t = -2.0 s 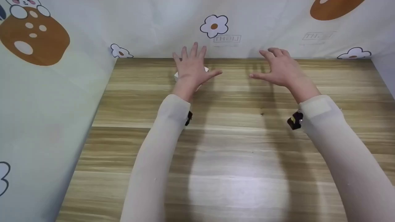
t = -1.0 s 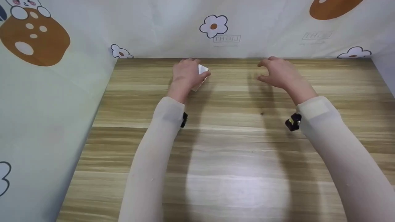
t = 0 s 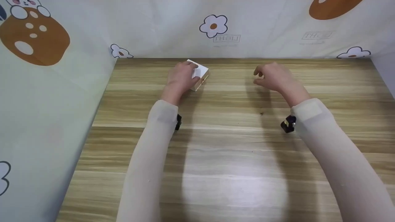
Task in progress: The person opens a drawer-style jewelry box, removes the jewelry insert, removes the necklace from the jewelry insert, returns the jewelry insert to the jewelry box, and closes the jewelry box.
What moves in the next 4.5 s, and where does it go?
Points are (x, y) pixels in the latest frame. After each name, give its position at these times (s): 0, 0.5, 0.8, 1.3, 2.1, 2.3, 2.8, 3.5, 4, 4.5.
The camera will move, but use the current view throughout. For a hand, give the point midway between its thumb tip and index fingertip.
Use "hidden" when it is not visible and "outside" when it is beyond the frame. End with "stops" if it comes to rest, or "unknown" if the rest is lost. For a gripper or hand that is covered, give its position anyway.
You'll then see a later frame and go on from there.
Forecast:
white jewelry box sleeve: (195, 75) (195, 75) (195, 74) (195, 74) (195, 75) (195, 76) (196, 77) (202, 80) (205, 82) (207, 84)
left hand: (196, 74) (194, 75) (193, 76) (192, 78) (192, 78) (192, 79) (193, 81) (197, 86) (198, 88) (200, 89)
right hand: (253, 80) (250, 82) (249, 83) (246, 84) (241, 86) (240, 86) (238, 86) (234, 87) (230, 88) (224, 89)

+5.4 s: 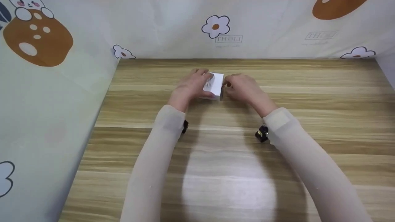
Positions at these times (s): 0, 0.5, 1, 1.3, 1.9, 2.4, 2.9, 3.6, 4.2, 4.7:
right hand: (223, 88) (222, 90) (223, 90) (224, 89) (224, 89) (223, 88) (225, 88) (226, 90) (228, 90) (231, 91)

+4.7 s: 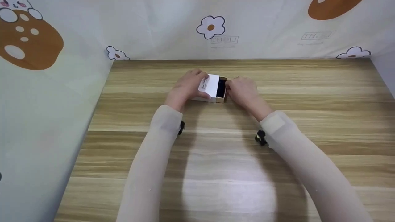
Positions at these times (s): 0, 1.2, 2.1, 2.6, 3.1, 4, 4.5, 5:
black jewelry insert: (221, 88) (224, 89) (226, 89) stops
right hand: (227, 92) (232, 93) (235, 93) (235, 93) (237, 94) (239, 94) stops

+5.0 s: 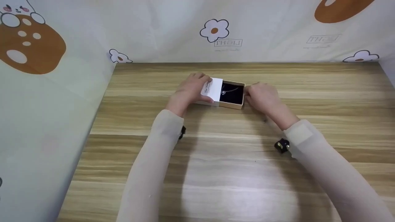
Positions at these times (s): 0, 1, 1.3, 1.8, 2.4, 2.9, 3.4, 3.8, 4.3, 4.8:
right hand: (244, 98) (245, 98) (246, 99) (247, 98) (247, 89) (236, 88) (230, 92) stops

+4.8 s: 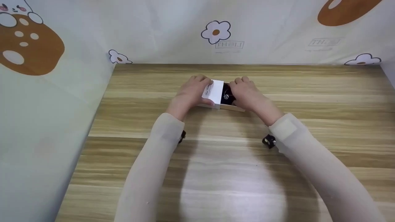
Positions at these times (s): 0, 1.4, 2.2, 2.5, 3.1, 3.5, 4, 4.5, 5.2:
black jewelry insert: (229, 96) (234, 95) (234, 95) (234, 95) (235, 94) (234, 94) (235, 92) (236, 88) (235, 83)
silver pendant necklace: (226, 96) (228, 95) (228, 95) (228, 95) (228, 94) (228, 94) (228, 94) (229, 89) (229, 86)
right hand: (231, 96) (241, 86) (241, 89) (241, 88) (241, 88) (241, 87) (242, 85) (243, 80) (244, 74)

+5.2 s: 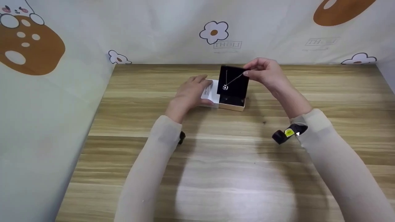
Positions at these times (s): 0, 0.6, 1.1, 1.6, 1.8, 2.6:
black jewelry insert: (233, 82) (234, 79) (235, 77) (234, 75) (235, 74) (235, 72)
silver pendant necklace: (227, 85) (228, 83) (228, 80) (229, 80) (231, 81) (233, 79)
left hand: (210, 94) (211, 84) (216, 79) (218, 79) stops
right hand: (242, 74) (242, 71) (243, 68) (242, 65) (244, 62) (247, 62)

